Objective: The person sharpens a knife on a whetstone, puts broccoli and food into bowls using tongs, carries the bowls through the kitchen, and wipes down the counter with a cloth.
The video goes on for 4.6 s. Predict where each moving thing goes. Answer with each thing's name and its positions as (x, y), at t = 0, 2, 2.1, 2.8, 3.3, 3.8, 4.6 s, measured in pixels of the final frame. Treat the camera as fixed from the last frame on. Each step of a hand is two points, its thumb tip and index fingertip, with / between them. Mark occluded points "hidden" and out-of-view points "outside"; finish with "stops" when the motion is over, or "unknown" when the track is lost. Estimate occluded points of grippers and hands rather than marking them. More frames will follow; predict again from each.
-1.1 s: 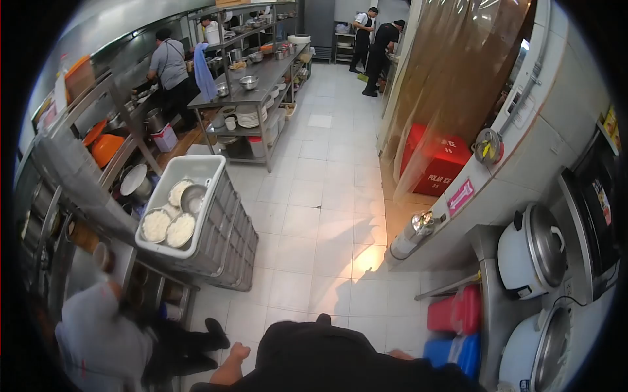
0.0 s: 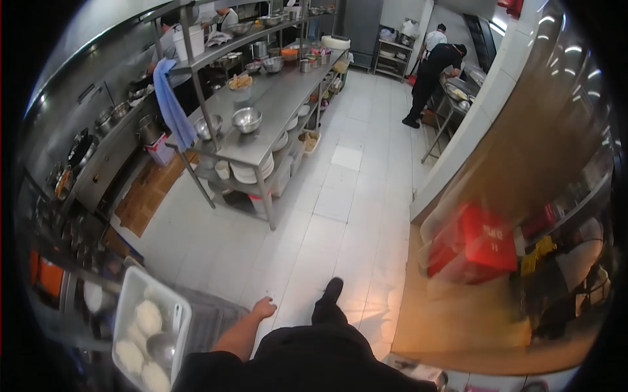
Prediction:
white paper order ticket: (218, 38) hidden (221, 26) (220, 35) hidden hidden hidden

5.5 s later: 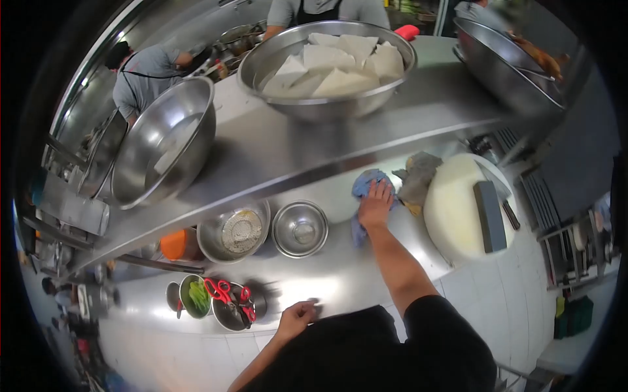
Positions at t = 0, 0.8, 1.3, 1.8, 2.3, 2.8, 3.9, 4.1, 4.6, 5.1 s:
blue wiping cloth: (370, 188) (364, 168) (361, 157) (277, 182) (235, 184) (280, 183) (316, 280) (310, 249) (311, 249) (321, 247)
stack of small steel bowls: (299, 229) (299, 229) (299, 229) (299, 229) (313, 258) (301, 355) (313, 343) (311, 343) (246, 367) (163, 315)

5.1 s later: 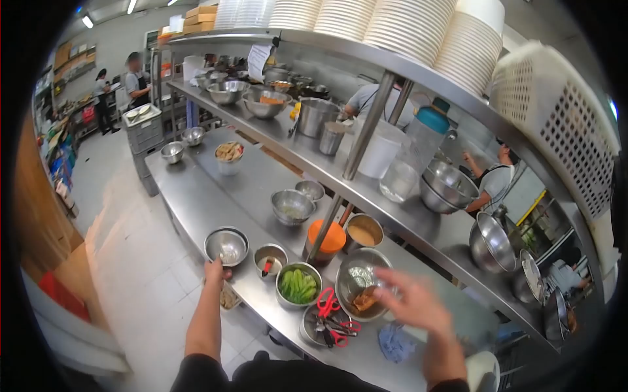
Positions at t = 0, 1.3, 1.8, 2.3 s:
left hand: (218, 256)/(220, 259) (209, 251)/(200, 254) (210, 251)/(201, 255) unknown
right hand: (379, 294)/(380, 274) outside outside unknown

